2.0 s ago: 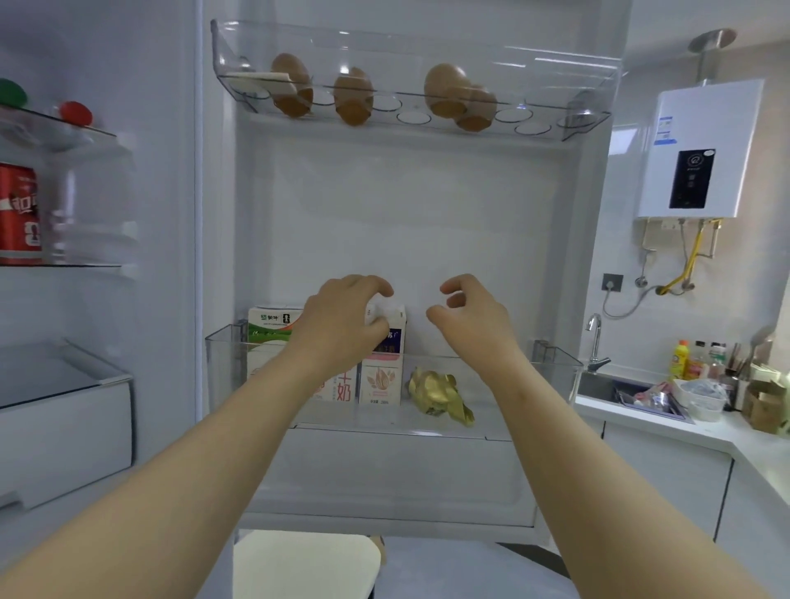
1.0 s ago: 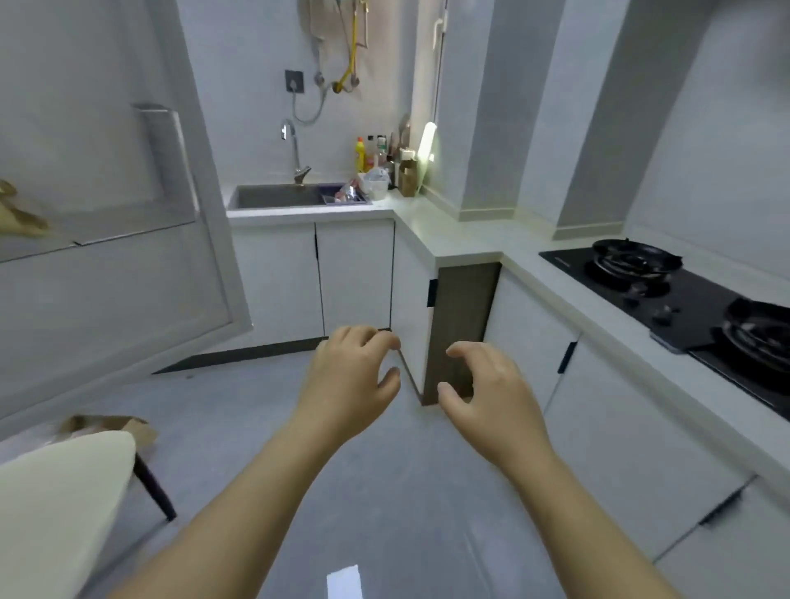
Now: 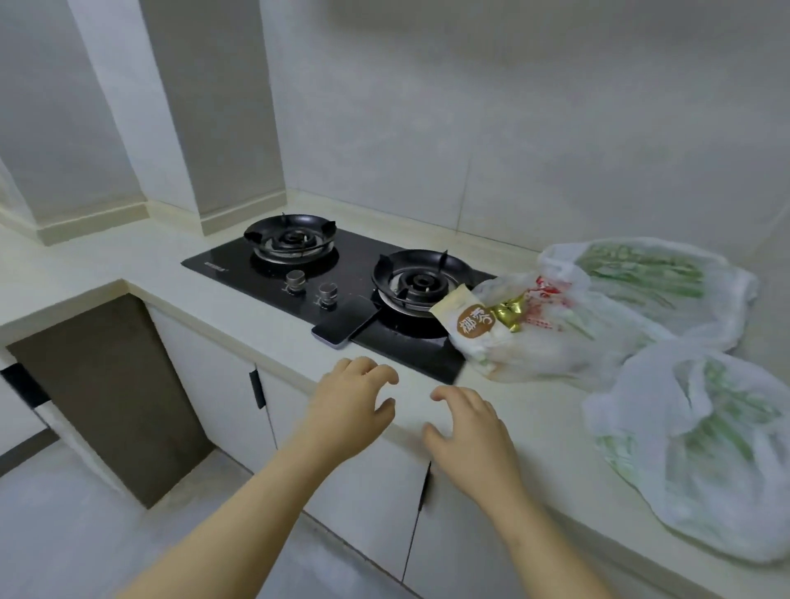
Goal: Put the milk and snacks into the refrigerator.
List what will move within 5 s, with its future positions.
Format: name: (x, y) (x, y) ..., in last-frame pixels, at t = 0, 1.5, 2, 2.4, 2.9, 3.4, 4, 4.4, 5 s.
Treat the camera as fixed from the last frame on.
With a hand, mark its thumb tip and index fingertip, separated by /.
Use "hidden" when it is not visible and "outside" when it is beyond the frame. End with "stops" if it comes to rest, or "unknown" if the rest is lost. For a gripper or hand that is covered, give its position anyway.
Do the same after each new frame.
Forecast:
gold foil snack packet: (509, 311) (509, 311) (512, 325) (512, 326) (507, 339) (506, 341) (507, 314) (507, 324) (508, 338)
gold foil snack packet: hidden (508, 327) (508, 327) (508, 327) (502, 336) (504, 337) (540, 321) (547, 327) (541, 332)
left hand: (397, 385)/(402, 363) (523, 301)/(523, 304) (518, 304)/(527, 290) (516, 316)/(517, 291) (509, 325)/(514, 303) (511, 329)/(514, 307) (519, 291)/(515, 294) (518, 303)/(513, 296) (508, 323)/(509, 309)
right hand: (427, 415)/(428, 383) (535, 316)/(539, 316) (531, 308)/(535, 305) (506, 324)/(512, 310) (499, 341)/(501, 337) (513, 345)/(510, 337) (563, 319)/(557, 318) (559, 328)/(563, 317) (539, 341)/(548, 317)

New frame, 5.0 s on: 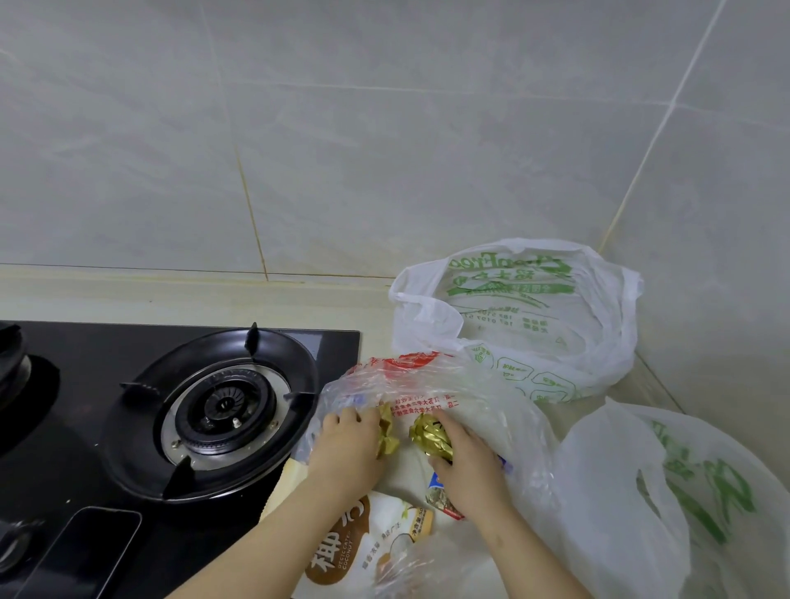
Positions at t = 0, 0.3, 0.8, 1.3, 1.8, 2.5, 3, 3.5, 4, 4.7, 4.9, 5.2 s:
gold foil snack packet: (385, 429) (370, 411) (376, 415) (378, 425) (371, 427) (259, 457) (98, 572) hidden hidden hidden hidden hidden
gold foil snack packet: (431, 436) (430, 437) (424, 424) (420, 421) (434, 428) (330, 456) (205, 512) outside hidden hidden hidden hidden
left hand: (381, 439)/(375, 405) (384, 411)/(368, 392) (382, 435)/(373, 415) (389, 437)/(373, 408) (376, 447)/(364, 419) (252, 460)/(256, 454) (97, 594)/(89, 565) unknown
right hand: (433, 450)/(432, 401) (425, 456)/(431, 410) (429, 435)/(424, 404) (432, 430)/(423, 399) (448, 405)/(430, 413) (332, 420)/(312, 435) (199, 469)/(167, 485) outside unknown

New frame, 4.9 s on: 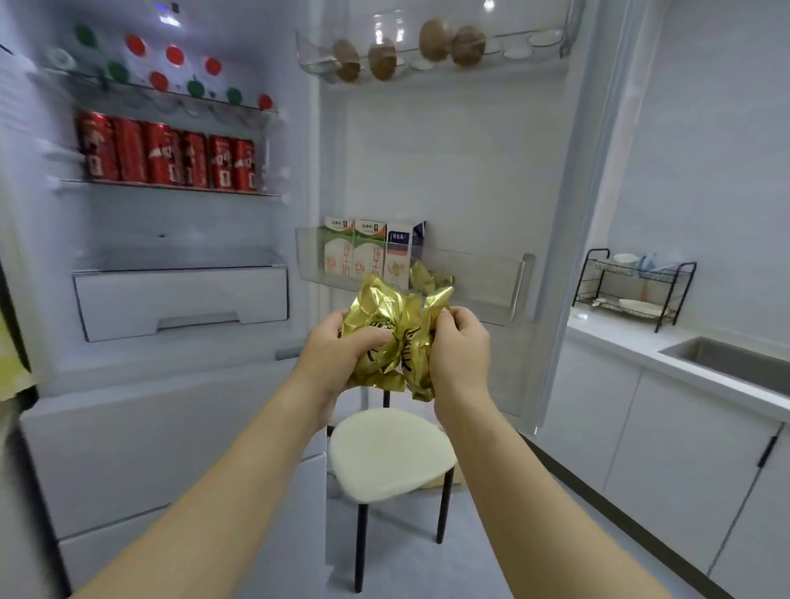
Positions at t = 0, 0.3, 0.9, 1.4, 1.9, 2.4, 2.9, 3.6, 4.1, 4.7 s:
gold foil snack packet: (378, 333) (391, 238) (456, 182) (455, 240) (454, 267) (452, 280) (451, 279) (451, 279) (451, 279) hidden
gold foil snack packet: (422, 345) (427, 245) (484, 202) (486, 257) (490, 280) (494, 288) (486, 282) (486, 282) (486, 282) hidden
left hand: (388, 331)/(382, 317) (399, 240)/(394, 230) (470, 187)/(460, 179) (468, 234)/(461, 237) (462, 257)/(454, 253) (451, 251)/(456, 248) (447, 236)/(453, 237) (418, 227)/(425, 220) (398, 373)/(408, 361) outside
right hand: (442, 314)/(431, 329) (444, 222)/(434, 235) (503, 181)/(489, 182) (501, 241)/(490, 243) (499, 255)/(497, 253) (485, 265)/(489, 263) (481, 236)/(485, 236) (465, 227)/(467, 223) (423, 390)/(428, 377) outside

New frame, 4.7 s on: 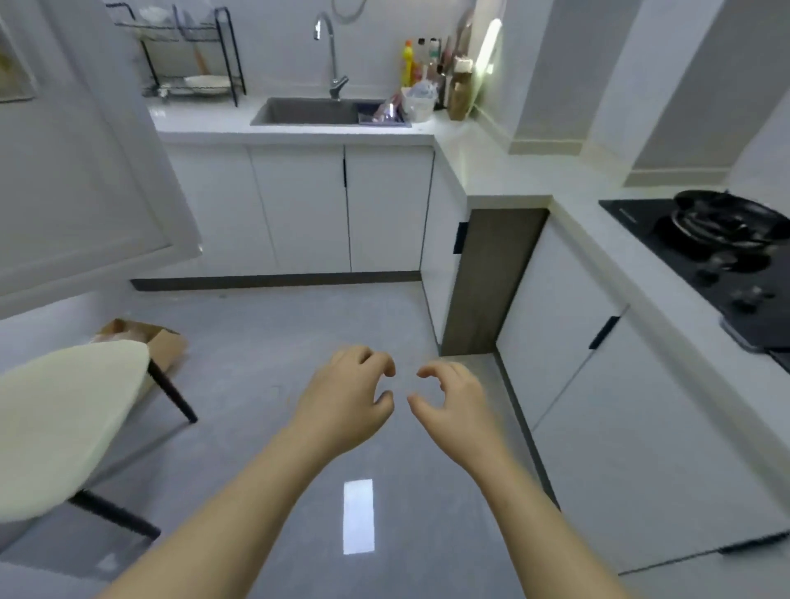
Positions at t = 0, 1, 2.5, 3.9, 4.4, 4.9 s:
left hand: (398, 375)/(401, 354) outside outside outside outside outside
right hand: (409, 387)/(412, 362) outside outside outside outside outside

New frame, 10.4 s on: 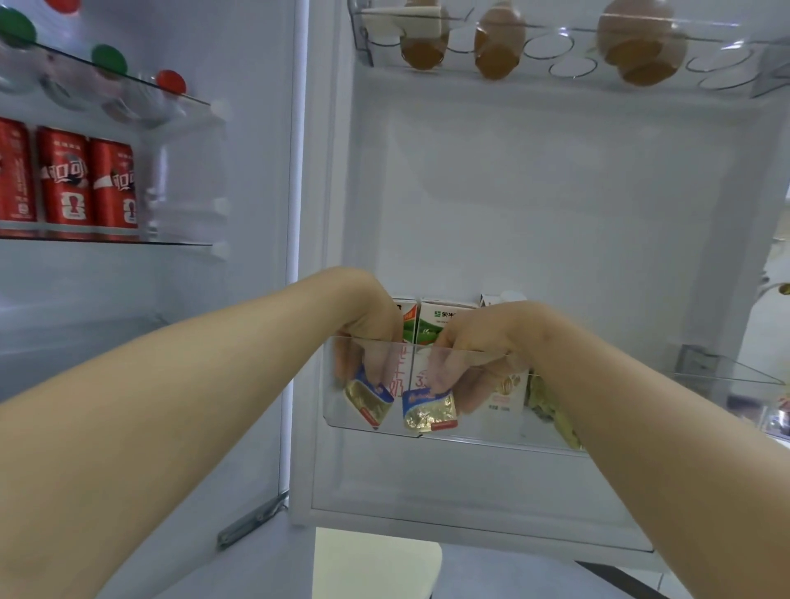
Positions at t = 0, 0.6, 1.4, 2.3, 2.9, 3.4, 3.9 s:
small blue-labelled butter tub: (368, 398) (354, 410) (354, 410) (354, 410) (354, 410) hidden hidden
small blue-labelled butter tub: (430, 410) (403, 418) (403, 418) (403, 418) (403, 418) hidden hidden
left hand: (373, 380)/(382, 372) (385, 374)/(382, 380) (385, 318)/(388, 338) (379, 333)/(381, 330) outside outside unknown
right hand: (440, 392)/(432, 392) (427, 386)/(430, 397) (416, 379)/(407, 389) (455, 382)/(460, 359) outside outside unknown

